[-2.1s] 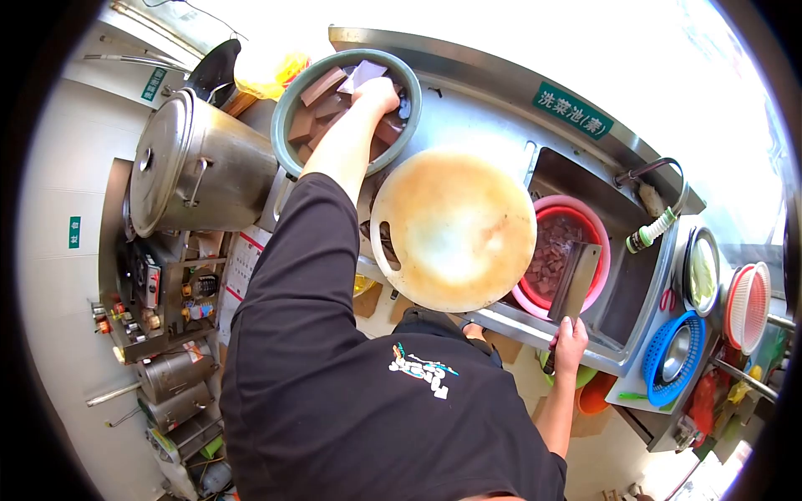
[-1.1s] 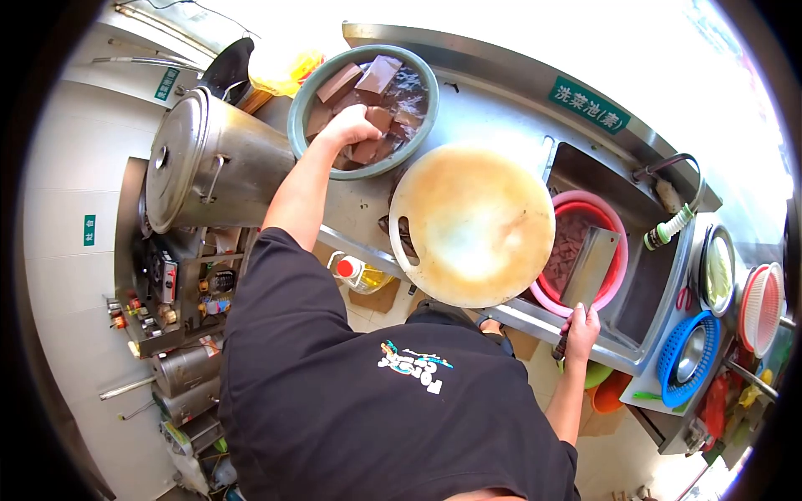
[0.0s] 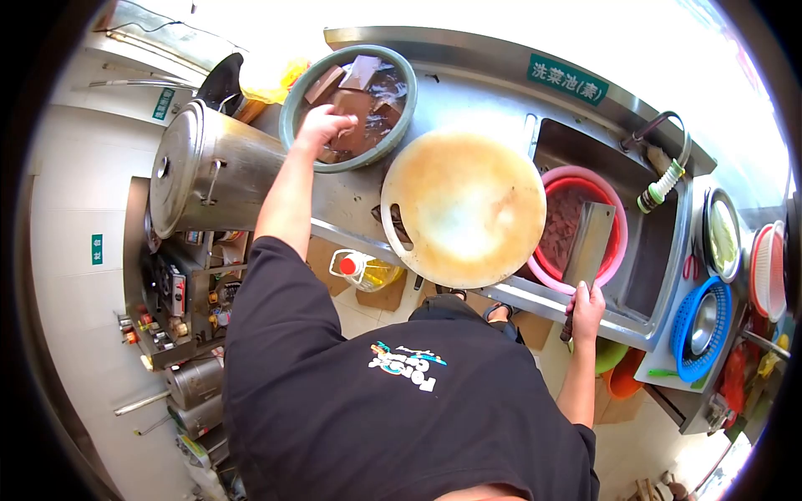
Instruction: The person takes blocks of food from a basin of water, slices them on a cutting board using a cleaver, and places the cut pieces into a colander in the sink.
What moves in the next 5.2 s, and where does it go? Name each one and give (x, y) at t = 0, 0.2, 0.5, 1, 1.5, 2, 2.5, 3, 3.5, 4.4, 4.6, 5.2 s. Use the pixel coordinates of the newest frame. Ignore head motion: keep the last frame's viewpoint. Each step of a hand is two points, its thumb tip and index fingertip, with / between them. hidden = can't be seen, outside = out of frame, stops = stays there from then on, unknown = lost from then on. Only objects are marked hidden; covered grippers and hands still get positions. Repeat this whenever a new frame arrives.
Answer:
steel cleaver: (588, 248) (585, 235) (527, 214) (531, 219) (518, 216) (550, 237) (532, 219) (517, 218) (560, 221) (552, 225) (552, 224) (543, 229)
reddish-brown food block: (351, 115) (358, 101) (487, 204) (511, 210) (508, 210) (503, 212) (509, 213) (504, 213) (537, 211) (534, 209) stops
left hand: (355, 119)/(350, 115) (371, 104)/(366, 95) (494, 197)/(491, 194) (511, 213)/(504, 202) (510, 213)/(502, 201) (506, 212)/(495, 200) (505, 210)/(494, 195) (495, 207)/(488, 198) (523, 226)/(530, 183) (531, 218)/(533, 215) (529, 219)/(531, 214) (527, 218)/(527, 213)
right hand: (582, 281)/(577, 286) (574, 274)/(571, 272) (529, 258)/(530, 248) (534, 272)/(534, 256) (523, 267)/(522, 256) (554, 286)/(550, 279) (538, 258)/(534, 253) (523, 263)/(521, 254) (565, 268)/(565, 260) (556, 267)/(554, 267) (552, 269)/(549, 268) (547, 269)/(543, 265)

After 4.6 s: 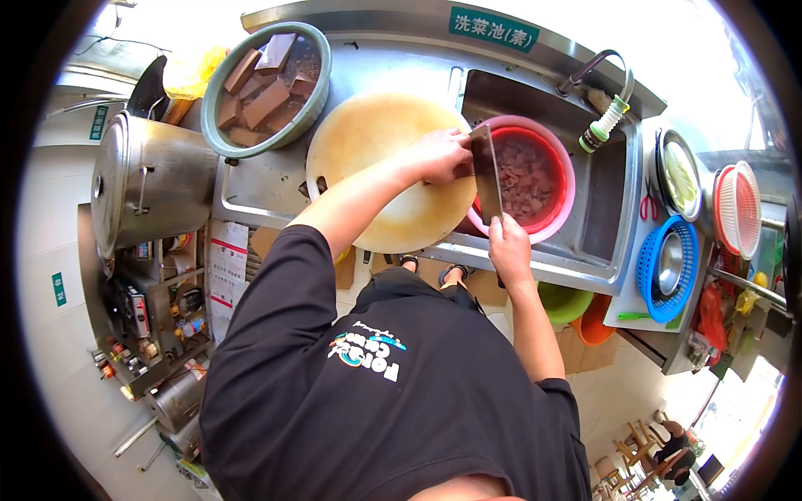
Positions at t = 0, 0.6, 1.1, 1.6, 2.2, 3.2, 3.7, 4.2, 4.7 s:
steel cleaver: (486, 173) (478, 179) (473, 179) (468, 174) (464, 172) (451, 168) (443, 168) (438, 175) (471, 193)
reddish-brown food block: (464, 160) (460, 161) (454, 160) (449, 160) (444, 159) (442, 160) (449, 158) (447, 158) (440, 161)
left hand: (461, 171)/(464, 166) (458, 170)/(458, 165) (453, 171)/(452, 165) (451, 168)/(445, 164) (443, 170)/(438, 166) (424, 173)/(427, 168) (424, 174)/(419, 169) (423, 175)/(417, 170) (420, 160)/(417, 158)
right hand: (493, 219)/(490, 219) (488, 220)/(484, 217) (483, 218)/(478, 219) (478, 221)/(474, 220) (473, 217)/(470, 222) (459, 219)/(457, 220) (452, 217)/(451, 218) (449, 222)/(448, 221) (485, 247)/(482, 240)

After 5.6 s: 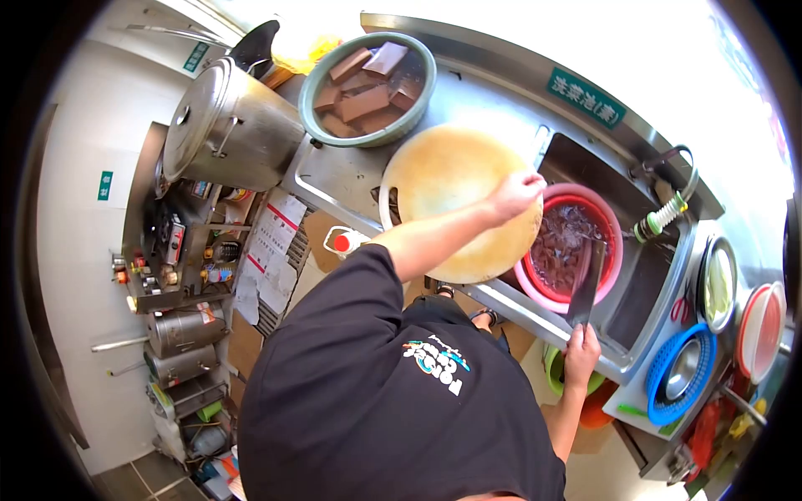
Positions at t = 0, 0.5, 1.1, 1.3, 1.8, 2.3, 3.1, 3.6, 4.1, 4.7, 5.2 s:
steel cleaver: (586, 282) (561, 252) (550, 239) (551, 245) (560, 252) (551, 236) (516, 223) (508, 253) (545, 226) (518, 215) (557, 224)
reddish-brown food block: (363, 103) (354, 96) (376, 92) (376, 96) (366, 92) (450, 163) (507, 206) (502, 206) (505, 210) (504, 209) (517, 206)
left hand: (540, 180)/(542, 182) (377, 117)/(365, 101) (378, 100)/(374, 89) (381, 103)/(376, 88) (372, 100)/(367, 92) (452, 146)/(455, 146) (507, 204)/(502, 196) (503, 203)/(497, 194) (492, 202)/(484, 189) (500, 207)/(496, 195) (524, 223)/(505, 177)
right hand: (578, 326)/(573, 324) (556, 298)/(551, 295) (537, 291)/(542, 281) (537, 294)/(541, 284) (547, 301)/(549, 292) (540, 275)/(535, 283) (510, 271)/(510, 260) (504, 297)/(501, 294) (540, 263)/(536, 262) (513, 263)/(513, 253) (536, 276)/(537, 263)

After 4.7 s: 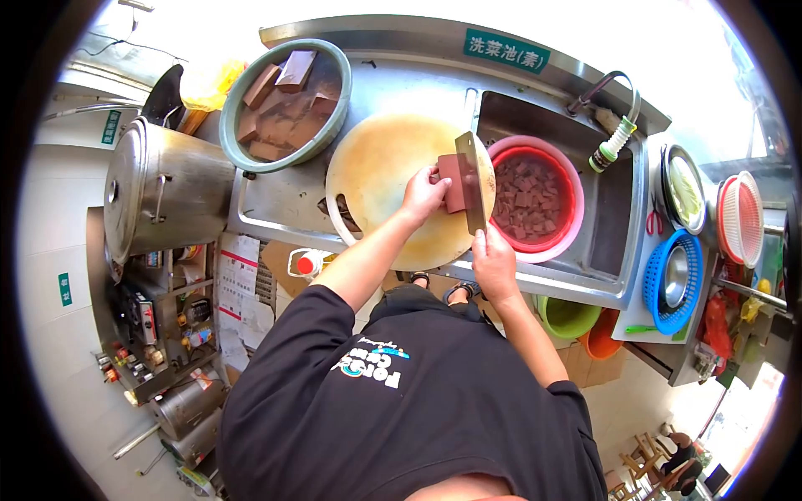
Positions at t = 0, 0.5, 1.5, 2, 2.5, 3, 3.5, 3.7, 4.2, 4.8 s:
steel cleaver: (471, 183) (513, 180) (492, 195) (486, 195) (481, 195) (474, 195) (469, 191) (466, 191) (459, 191) (453, 190)
reddish-brown food block: (455, 182) (468, 174) (474, 179) (468, 179) (464, 179) (459, 179) (457, 177) (460, 178) stops
left hand: (450, 181)/(442, 170) (478, 188)/(446, 149) (461, 188)/(472, 183) (458, 186)/(469, 182) (461, 186)/(463, 181) (457, 187)/(456, 180) (449, 185)/(452, 180) (446, 186)/(450, 181) (439, 187)/(442, 183) (431, 189)/(435, 185)
right hand: (481, 232)/(477, 221) (508, 237)/(505, 224) (502, 235)/(500, 230) (497, 233)/(493, 236) (491, 234)/(488, 235) (483, 233)/(480, 232) (481, 232)/(476, 229) (478, 234)/(473, 234) (470, 233)/(468, 238) (464, 233)/(462, 235)

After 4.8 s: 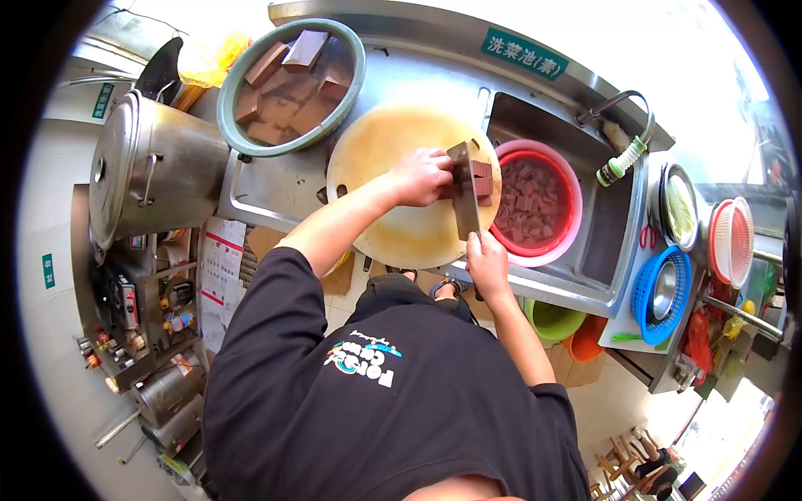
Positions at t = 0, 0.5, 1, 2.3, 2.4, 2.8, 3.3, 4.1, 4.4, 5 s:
steel cleaver: (462, 190) (455, 193) (452, 194) (563, 234) (566, 236) (558, 238) (565, 230) (583, 245) (577, 226) (544, 217)
reddish-brown food block: (475, 179) (472, 179) (470, 178) (542, 203) (542, 203) hidden hidden hidden hidden hidden
left hand: (441, 188)/(445, 184) (438, 187)/(437, 184) (438, 192)/(435, 187) (500, 160)/(504, 149) (483, 146)/(489, 135) (481, 200)/(478, 197) (560, 224)/(560, 213) (534, 226)/(531, 222) (453, 99)/(453, 95) (324, 59)/(296, 46)
right hand: (471, 236)/(468, 237) (466, 236)/(462, 240) (464, 235)/(460, 236) (558, 265)/(550, 272) (560, 269)/(553, 277) (555, 273)/(548, 279) (564, 267)/(569, 261) (587, 290)/(593, 276) (579, 278)/(585, 263) (544, 272)/(552, 255)

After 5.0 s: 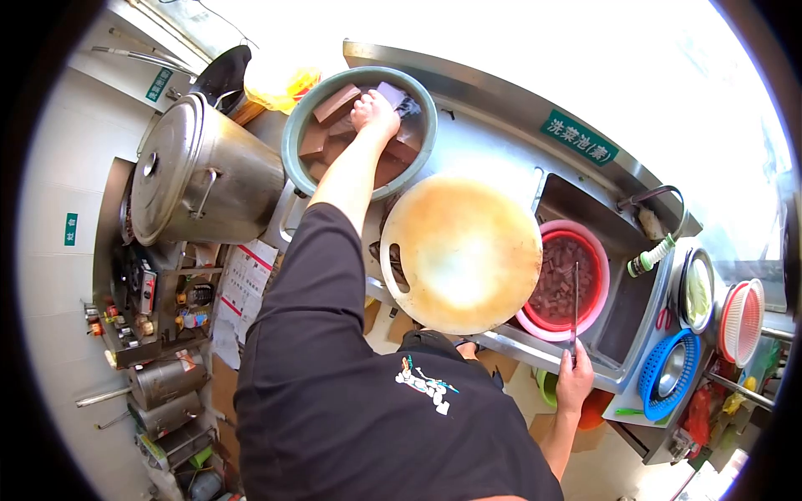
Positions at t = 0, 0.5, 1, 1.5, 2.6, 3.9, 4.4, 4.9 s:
steel cleaver: (575, 303) (562, 282) (574, 299) (576, 299) (538, 276) (550, 274) (536, 272) (519, 277)
reddish-brown food block: (387, 98) (365, 134) (366, 139) (345, 126) (516, 263) (509, 264) (512, 265) (505, 263)
left hand: (395, 113)/(369, 92) (369, 149)/(364, 124) (374, 149)/(371, 134) (347, 118)/(343, 109) (514, 263)/(506, 251) (500, 259)/(485, 242) (511, 264)/(506, 251) (498, 255)/(491, 238)
right hand: (567, 353)/(576, 338) (557, 333)/(565, 319) (561, 348)/(568, 337) (566, 338)/(562, 337) (534, 325)/(533, 312) (550, 312)/(543, 311) (533, 315)/(530, 307) (519, 317)/(515, 311)

